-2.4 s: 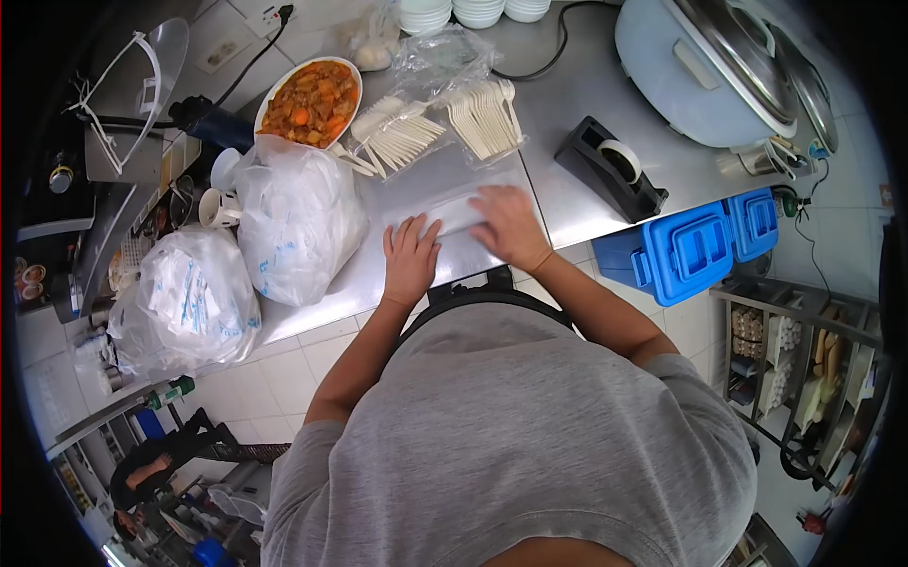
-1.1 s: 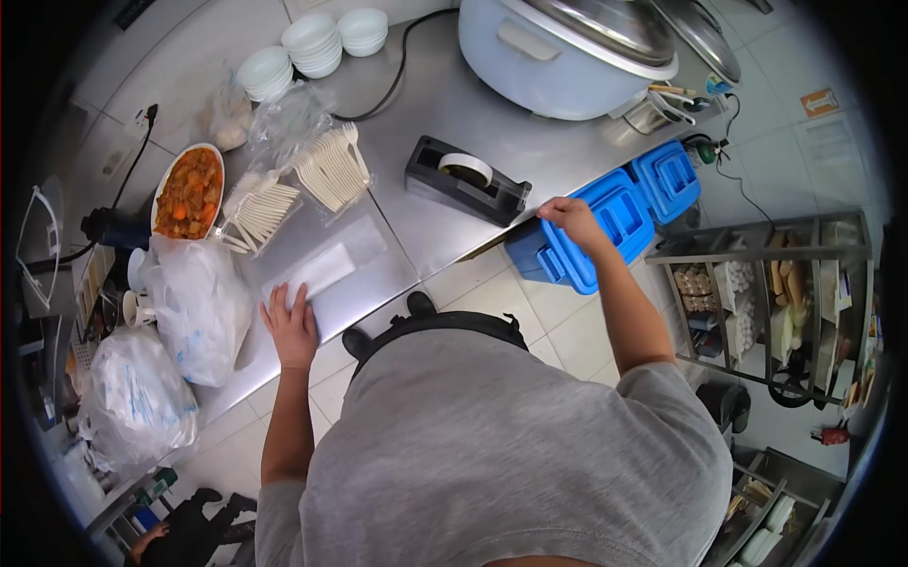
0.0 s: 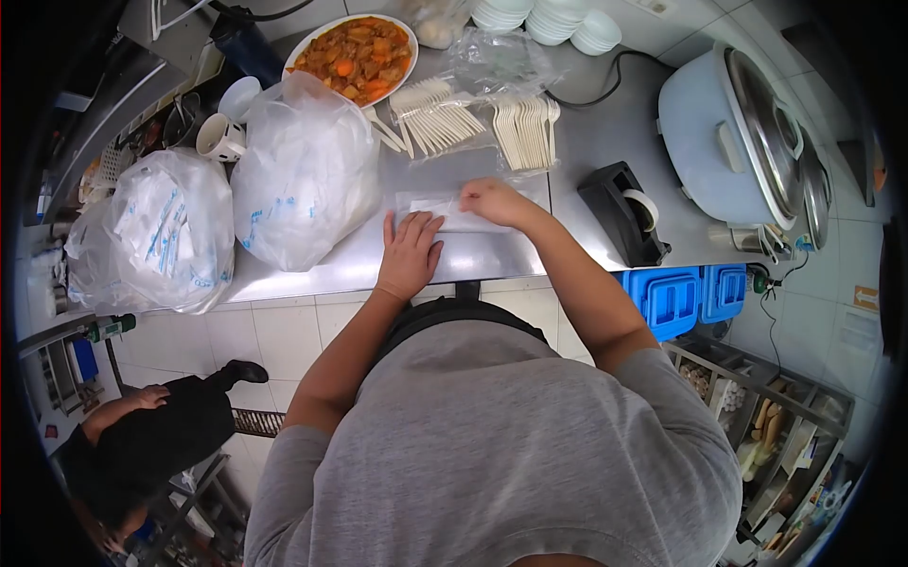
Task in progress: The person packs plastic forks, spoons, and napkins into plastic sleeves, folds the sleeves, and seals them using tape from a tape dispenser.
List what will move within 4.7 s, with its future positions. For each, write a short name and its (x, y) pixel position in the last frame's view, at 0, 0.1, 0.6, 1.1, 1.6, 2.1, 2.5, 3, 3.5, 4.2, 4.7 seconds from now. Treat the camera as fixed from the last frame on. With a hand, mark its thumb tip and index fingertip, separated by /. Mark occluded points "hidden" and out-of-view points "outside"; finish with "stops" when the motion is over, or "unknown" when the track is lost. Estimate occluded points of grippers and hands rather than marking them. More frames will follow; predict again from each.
clear plastic sleeve with napkin: (451, 211) (458, 216) (462, 221) (460, 219) (459, 218) (477, 198) (557, 206) (516, 215) (561, 207) (627, 249) (642, 251)
left hand: (439, 245)/(442, 220) (440, 246)/(444, 221) (456, 252)/(459, 225) (456, 253)/(458, 220) (457, 254)/(458, 220) (428, 223)/(435, 211) (463, 226)/(471, 223) (500, 255)/(511, 233) (554, 240)/(548, 203) (604, 258)/(604, 243) (623, 260)/(622, 242)
right hand: (463, 207)/(463, 208) (475, 207)/(475, 207) (461, 168)/(461, 166) (451, 209)/(452, 213) (453, 204)/(461, 203) (570, 225)/(570, 222) (566, 184)/(555, 161) (526, 298)/(512, 293) (572, 237)/(561, 232) (679, 251)/(667, 255) (684, 260)/(679, 266)

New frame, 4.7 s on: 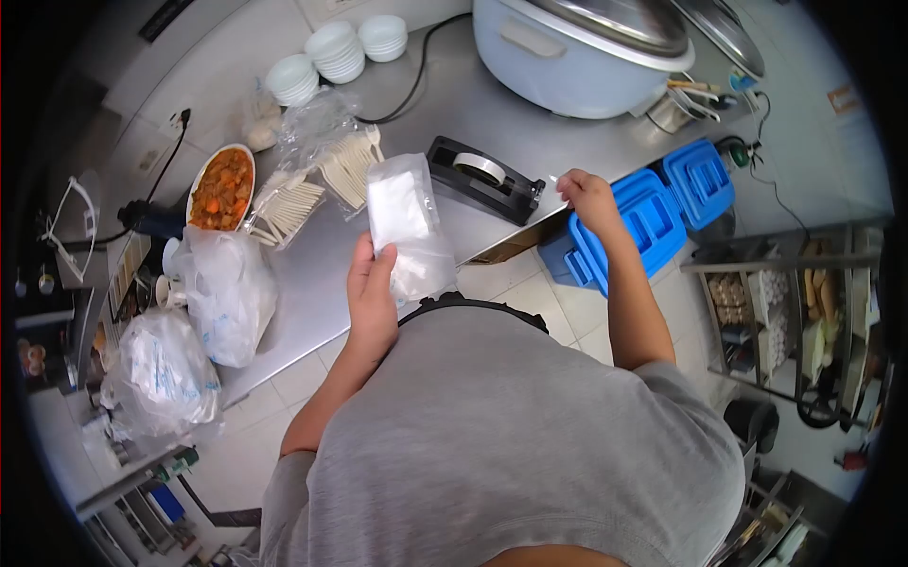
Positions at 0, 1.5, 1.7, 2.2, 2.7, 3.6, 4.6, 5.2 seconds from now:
clear plastic sleeve with napkin: (407, 224) (216, 346) (148, 376) (141, 391) hidden hidden hidden hidden
clear plastic sleeve with napkin: hidden hidden hidden hidden hidden (258, 280) (348, 278) (336, 287)
left hand: (389, 246)/(395, 227) (222, 335)/(212, 325) (183, 383)/(170, 379) (161, 444)/(156, 443) (158, 391)/(150, 384) (205, 329)/(233, 315) (311, 290)/(307, 305) (264, 231)/(263, 231)
right hand: (558, 185)/(560, 193) (180, 370)/(167, 359) (137, 387)/(119, 387) (155, 373)/(149, 362) (221, 271)/(221, 261) (250, 252)/(245, 242) (362, 236)/(373, 222) (373, 149)/(380, 147)

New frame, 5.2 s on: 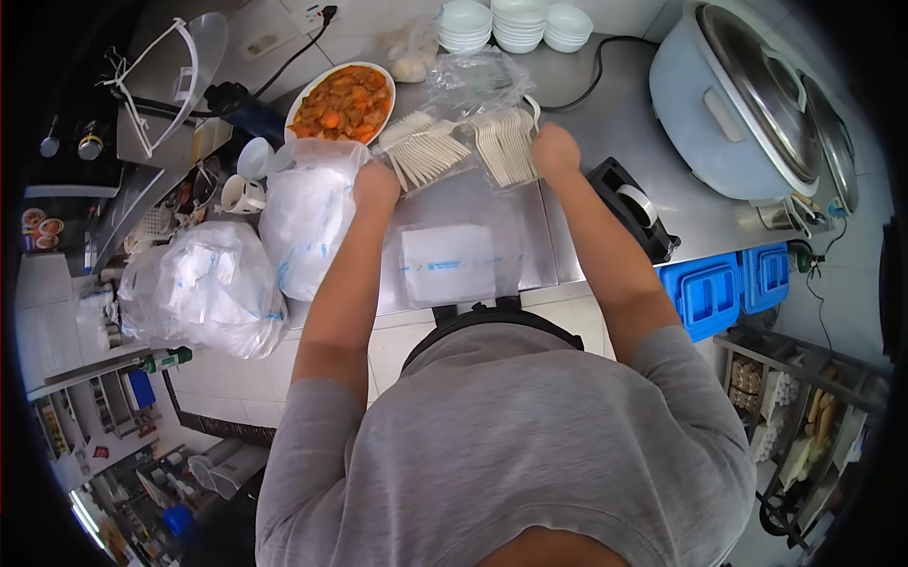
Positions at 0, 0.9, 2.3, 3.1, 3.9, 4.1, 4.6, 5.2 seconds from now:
clear plastic sleeve with napkin: (457, 259) (457, 259) (466, 233) (471, 238) (480, 251) stops
cream plastic spoon: (535, 125) (489, 225) (577, 233) (469, 241) (479, 257) (477, 258) (481, 257) (479, 249)
cream plastic fork: hidden (468, 226) (574, 233) (466, 240) (475, 257) (473, 257) (476, 255) (477, 249)
left hand: (387, 169)/(383, 168) (488, 235)/(484, 235) (483, 231)/(473, 223) (497, 247)/(494, 228) (463, 287)/(450, 238) (464, 287)/(448, 236) (471, 289)/(453, 235) (480, 292)/(464, 241)
right hand: (541, 137)/(545, 138) (499, 245)/(495, 242) (617, 242)/(619, 246) (519, 234)/(517, 226) (562, 223)/(555, 217) (557, 280)/(553, 268) (564, 288)/(567, 270) (520, 289)/(532, 239)

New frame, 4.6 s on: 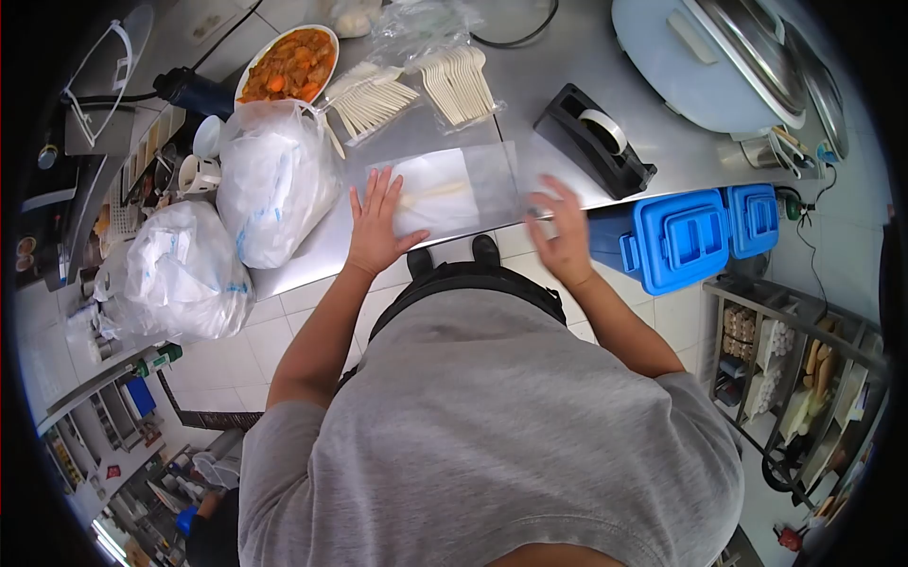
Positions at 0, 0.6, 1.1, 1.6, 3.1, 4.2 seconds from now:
left hand: (427, 233)/(402, 178) (437, 236)/(414, 182) (380, 232)/(377, 226) (375, 186)/(372, 189) (421, 225)/(424, 195) (419, 221)/(407, 185)
right hand: (526, 220)/(526, 199) (481, 228)/(488, 173) (504, 207)/(503, 203) (505, 166)/(512, 173) (639, 158)/(634, 164) (652, 209)/(654, 212)

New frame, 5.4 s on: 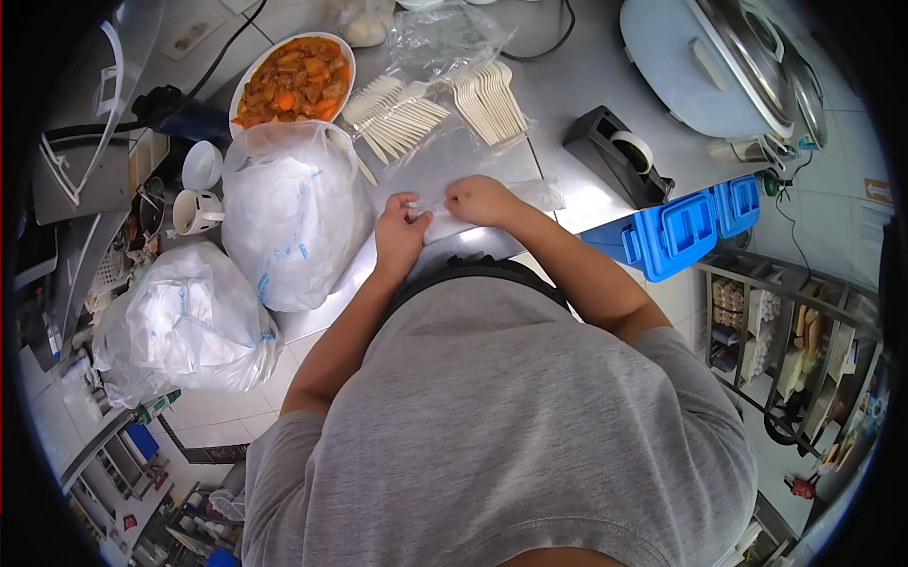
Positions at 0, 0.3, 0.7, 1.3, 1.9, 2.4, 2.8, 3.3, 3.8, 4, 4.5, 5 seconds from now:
clear plastic sleeve with napkin: (461, 215) (468, 215) (467, 214) (505, 233) (595, 202) (624, 181) (658, 184) (620, 186) (614, 193) (617, 194) (620, 204) (529, 214)
left hand: (429, 215)/(415, 200) (433, 209)/(409, 193) (430, 209)/(408, 193) (503, 248)/(499, 235) (580, 221)/(561, 201) (606, 249)/(602, 207) (648, 254)/(643, 206) (612, 218)/(604, 188) (600, 222)/(593, 197) (600, 220)/(594, 195) (605, 228)/(604, 206) (513, 260)/(513, 237)
right hand: (449, 207)/(455, 207) (445, 210)/(452, 207) (469, 206)/(495, 206) (579, 191)/(581, 199) (631, 160)/(602, 142) (638, 273)/(629, 267) (665, 228)/(656, 223) (675, 171)/(673, 158) (688, 195)/(678, 197) (673, 204)/(666, 208) (707, 271)/(694, 273) (537, 259)/(538, 249)

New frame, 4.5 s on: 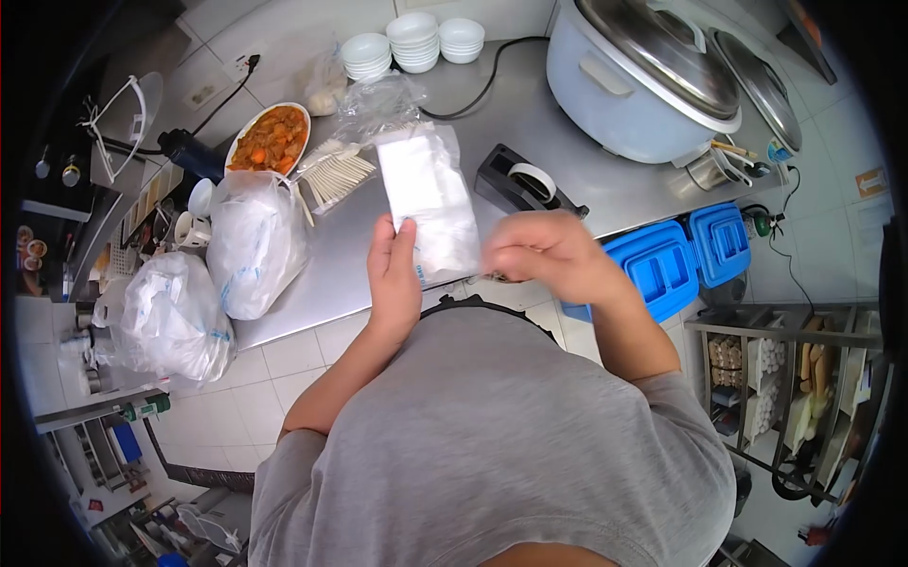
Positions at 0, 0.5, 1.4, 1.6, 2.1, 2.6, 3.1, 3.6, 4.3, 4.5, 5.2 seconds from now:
clear plastic sleeve with napkin: (428, 204) (318, 210) (132, 312) (139, 317) hidden hidden hidden hidden hidden hidden hidden
large plastic bag of cutlery packets: (176, 319) (176, 319) (176, 319) (176, 319) (176, 317) (149, 311) (133, 319) (177, 309) (157, 304) stops
large plastic bag of napkin sleeves: (258, 242) (258, 242) (258, 242) (258, 242) (258, 242) (258, 242) (258, 242) (258, 242) (258, 242) (256, 239) (238, 243)
left hand: (406, 224)/(418, 210) (309, 244)/(325, 234) (130, 333)/(131, 330) (126, 333)/(125, 326) (130, 301)/(130, 290) (96, 273)/(101, 267) (95, 278)/(96, 268) (187, 299)/(165, 279) (258, 245)/(253, 237) (254, 246)/(248, 241) (200, 230)/(198, 251)
right hand: (500, 243)/(495, 252) (315, 239)/(328, 237) (184, 275)/(188, 277) (181, 282)/(186, 284) (161, 259)/(158, 251) (148, 316)/(145, 308) (135, 392)/(129, 396) (233, 310)/(228, 305) (323, 264)/(330, 262) (352, 249)/(358, 247) (287, 232)/(291, 218)

